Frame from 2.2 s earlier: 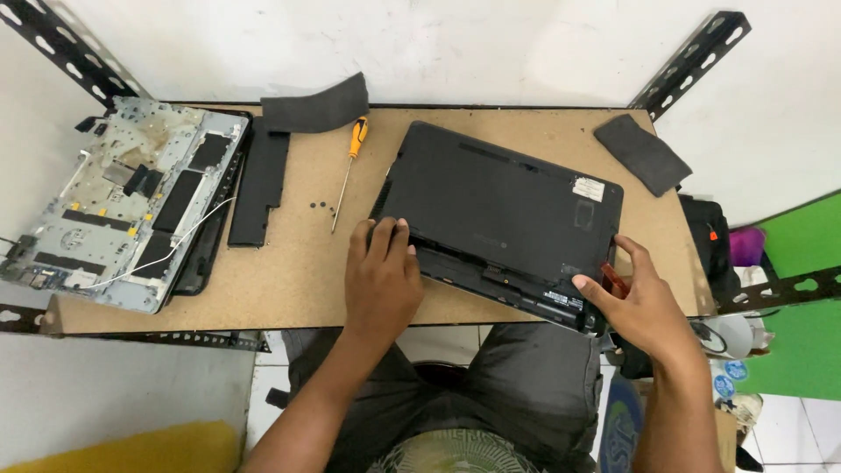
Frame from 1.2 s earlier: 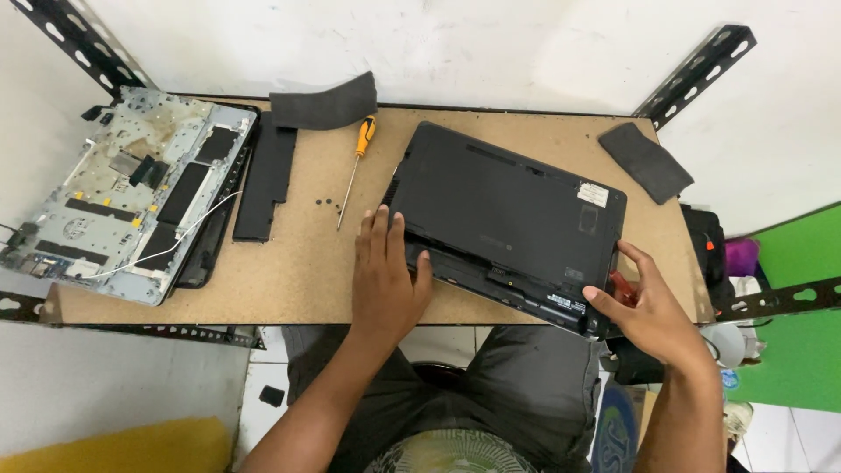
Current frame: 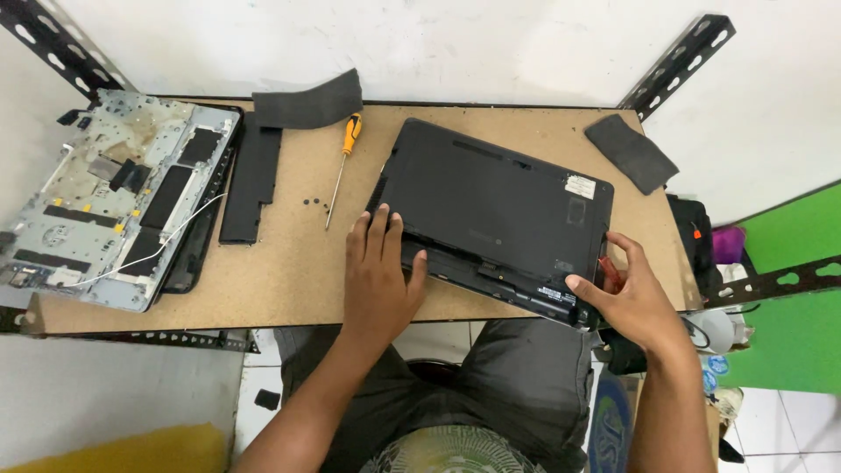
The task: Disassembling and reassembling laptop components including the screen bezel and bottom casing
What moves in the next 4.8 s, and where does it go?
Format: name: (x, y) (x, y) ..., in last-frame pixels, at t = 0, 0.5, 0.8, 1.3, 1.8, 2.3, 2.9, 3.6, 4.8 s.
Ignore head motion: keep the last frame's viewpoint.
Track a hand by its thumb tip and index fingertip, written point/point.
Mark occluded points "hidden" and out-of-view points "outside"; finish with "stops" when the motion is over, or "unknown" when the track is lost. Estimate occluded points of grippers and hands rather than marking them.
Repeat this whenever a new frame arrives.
small red screwdriver: (612, 276) (610, 256) (613, 232) (554, 241) (483, 259) (497, 266) (505, 272) (574, 256) (616, 205)
dark grey foam cloth: (309, 105) (309, 105) (309, 105) (309, 105) (309, 105) (321, 100) (331, 85) (462, 257) (449, 260)
left hand: (421, 252)/(400, 218) (420, 255)/(394, 219) (406, 265)/(396, 245) (261, 246)/(273, 219) (295, 144)/(299, 110) (340, 106)/(335, 105) (313, 94)/(319, 106) (472, 274)/(471, 272) (443, 282)/(437, 264)
right hand: (573, 276)/(607, 236) (579, 256)/(605, 226) (583, 232)/(604, 208) (541, 246)/(530, 238) (473, 265)/(456, 254) (487, 272)/(474, 255) (495, 271)/(481, 259) (543, 243)/(543, 231) (606, 214)/(613, 192)

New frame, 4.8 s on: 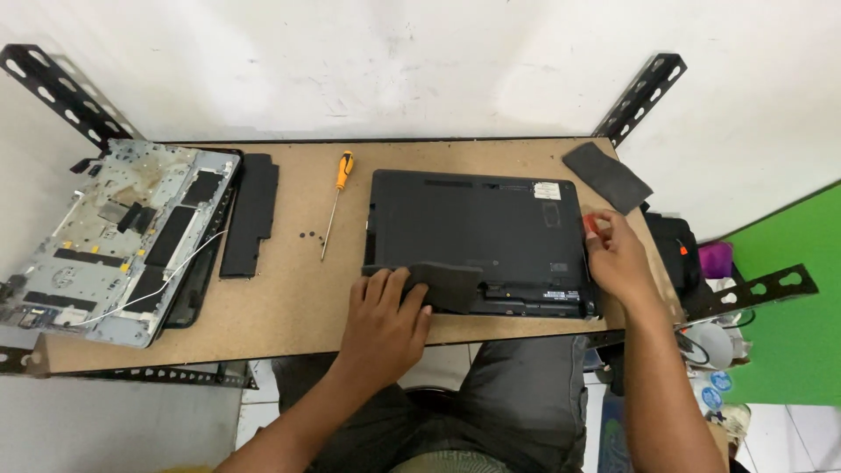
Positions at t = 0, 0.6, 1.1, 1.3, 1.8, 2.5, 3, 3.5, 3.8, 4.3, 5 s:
small red screwdriver: (593, 227) (577, 217) (580, 220) (576, 219) (583, 236) stops
dark grey foam cloth: (434, 285) (444, 286) (442, 286) (473, 304) (458, 282) (577, 282) (532, 315) (533, 299) (488, 307) (426, 311) (385, 312)
left hand: (430, 307)/(424, 290) (441, 324)/(437, 295) (435, 321)/(433, 297) (454, 332)/(455, 304) (443, 324)/(438, 294) (498, 338)/(504, 310) (405, 315)/(406, 292) (413, 318)/(408, 297) (407, 313)/(397, 282) (357, 303)/(359, 279) (398, 326)/(383, 298)
right hand: (584, 236)/(590, 215) (581, 224)/(570, 203) (581, 226)/(582, 219) (575, 226)/(580, 219) (586, 246)/(587, 240) (576, 302)/(570, 261) (554, 323)/(531, 308) (544, 313)/(538, 288) (502, 319)/(489, 299) (449, 311)/(431, 304) (407, 306)/(395, 290)

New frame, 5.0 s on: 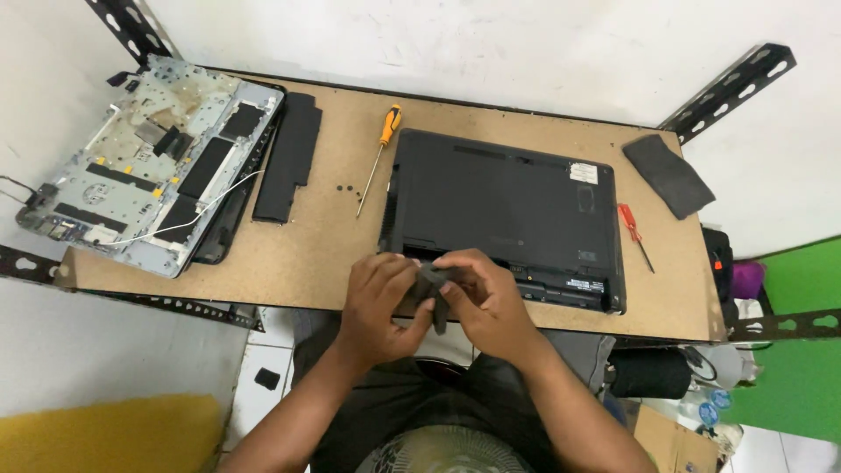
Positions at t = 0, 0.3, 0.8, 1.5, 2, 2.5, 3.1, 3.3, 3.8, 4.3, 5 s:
dark grey foam cloth: (434, 285) (433, 301) (495, 283) (414, 272) (469, 273) (465, 283) (412, 256) (416, 267) (405, 293) (490, 289) (407, 274)
left hand: (436, 300)/(425, 269) (411, 296)/(419, 298) (413, 297)/(419, 293) (388, 271)/(399, 266) (395, 274)/(402, 270) (398, 275)/(404, 265) (387, 269)/(396, 264) (393, 272)/(398, 267) (391, 277)/(396, 262) (399, 274)/(399, 267) (375, 269)/(390, 260)
right hand: (449, 281)/(439, 262) (432, 312)/(422, 288) (487, 291)/(497, 283) (408, 279)/(402, 275) (486, 283)/(466, 288) (476, 295)/(465, 278) (415, 288)/(394, 276) (434, 292)/(414, 294) (407, 300)/(397, 290) (502, 302)/(484, 285) (418, 286)/(402, 272)

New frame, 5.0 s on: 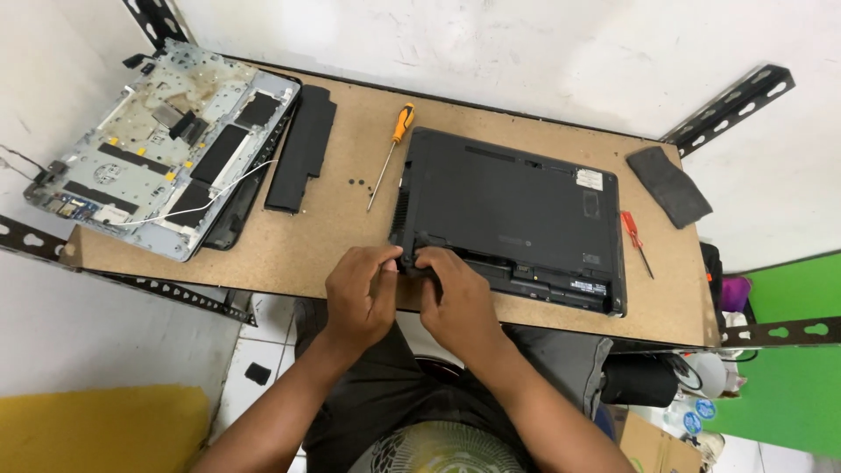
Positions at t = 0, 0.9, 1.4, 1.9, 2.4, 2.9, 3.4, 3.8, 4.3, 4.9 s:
dark grey foam cloth: (419, 267) (402, 249) (637, 288) (628, 299) (593, 300) (547, 293) (575, 288) (499, 283) (469, 305) (609, 280)
left hand: (390, 260)/(405, 251) (385, 257)/(392, 238) (432, 277)/(429, 268) (435, 280)/(431, 276) (436, 278)/(429, 274) (437, 280)/(429, 277) (436, 279)/(429, 277) (434, 281)/(428, 277) (442, 302)/(445, 288) (424, 282)/(429, 280)
right hand: (429, 279)/(415, 264) (412, 286)/(395, 288) (644, 295)/(648, 291) (627, 305)/(630, 300) (598, 312)/(596, 296) (547, 305)/(540, 289) (575, 296)/(576, 282) (493, 288)/(490, 274) (471, 316)/(466, 299) (604, 295)/(599, 283)

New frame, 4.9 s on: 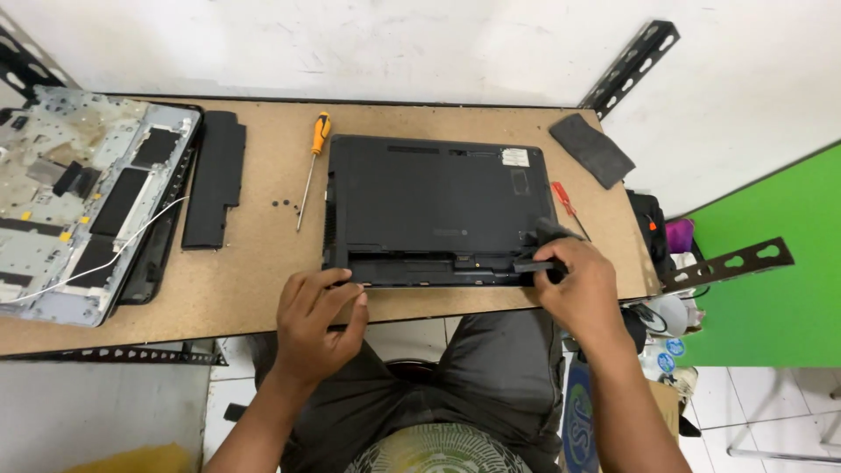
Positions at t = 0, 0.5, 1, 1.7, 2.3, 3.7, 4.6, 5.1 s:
dark grey foam cloth: (544, 252) (531, 249) (500, 254) (506, 248) (472, 268) (395, 287) (274, 205) (273, 132)
left hand: (359, 293)/(364, 290) (364, 283)/(357, 267) (363, 283)/(359, 268) (364, 284)/(358, 268) (363, 284)/(357, 271) (384, 302)/(373, 280) (271, 220)/(271, 197) (260, 161)/(251, 157)
right hand: (543, 267)/(535, 257) (532, 261)/(529, 255) (501, 269)/(496, 265) (507, 265)/(508, 263) (483, 287)/(468, 283) (407, 277)/(386, 270) (492, 278)/(489, 263) (546, 273)/(546, 270)

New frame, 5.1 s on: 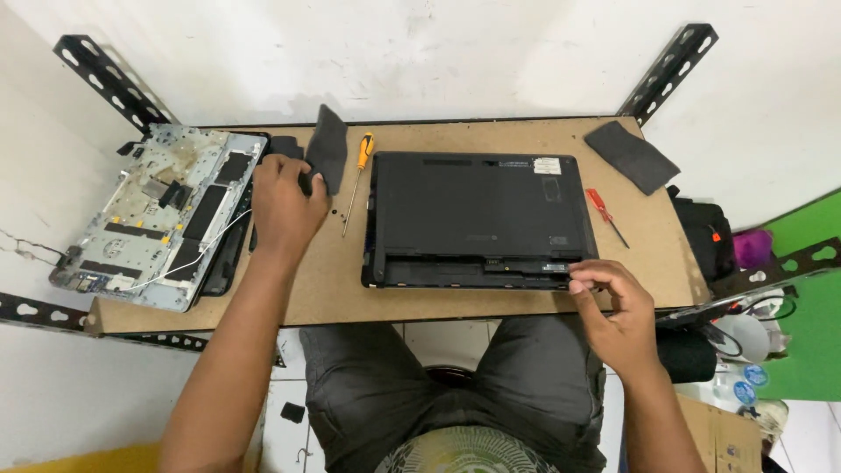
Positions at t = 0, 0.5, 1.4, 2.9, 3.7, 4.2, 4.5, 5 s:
left hand: (313, 177)/(306, 174) (414, 286)/(410, 262) (407, 289)/(397, 289) (424, 293)/(398, 217) (425, 291)/(395, 217) (452, 326)/(441, 312) (467, 338)/(464, 299) (471, 338)/(464, 293)
right hand: (573, 277)/(573, 274) (539, 295)/(542, 281) (543, 292)/(551, 292) (523, 290)/(528, 278) (493, 286)/(503, 284) (487, 292)/(472, 285) (475, 291)/(466, 287) (480, 286)/(475, 269)

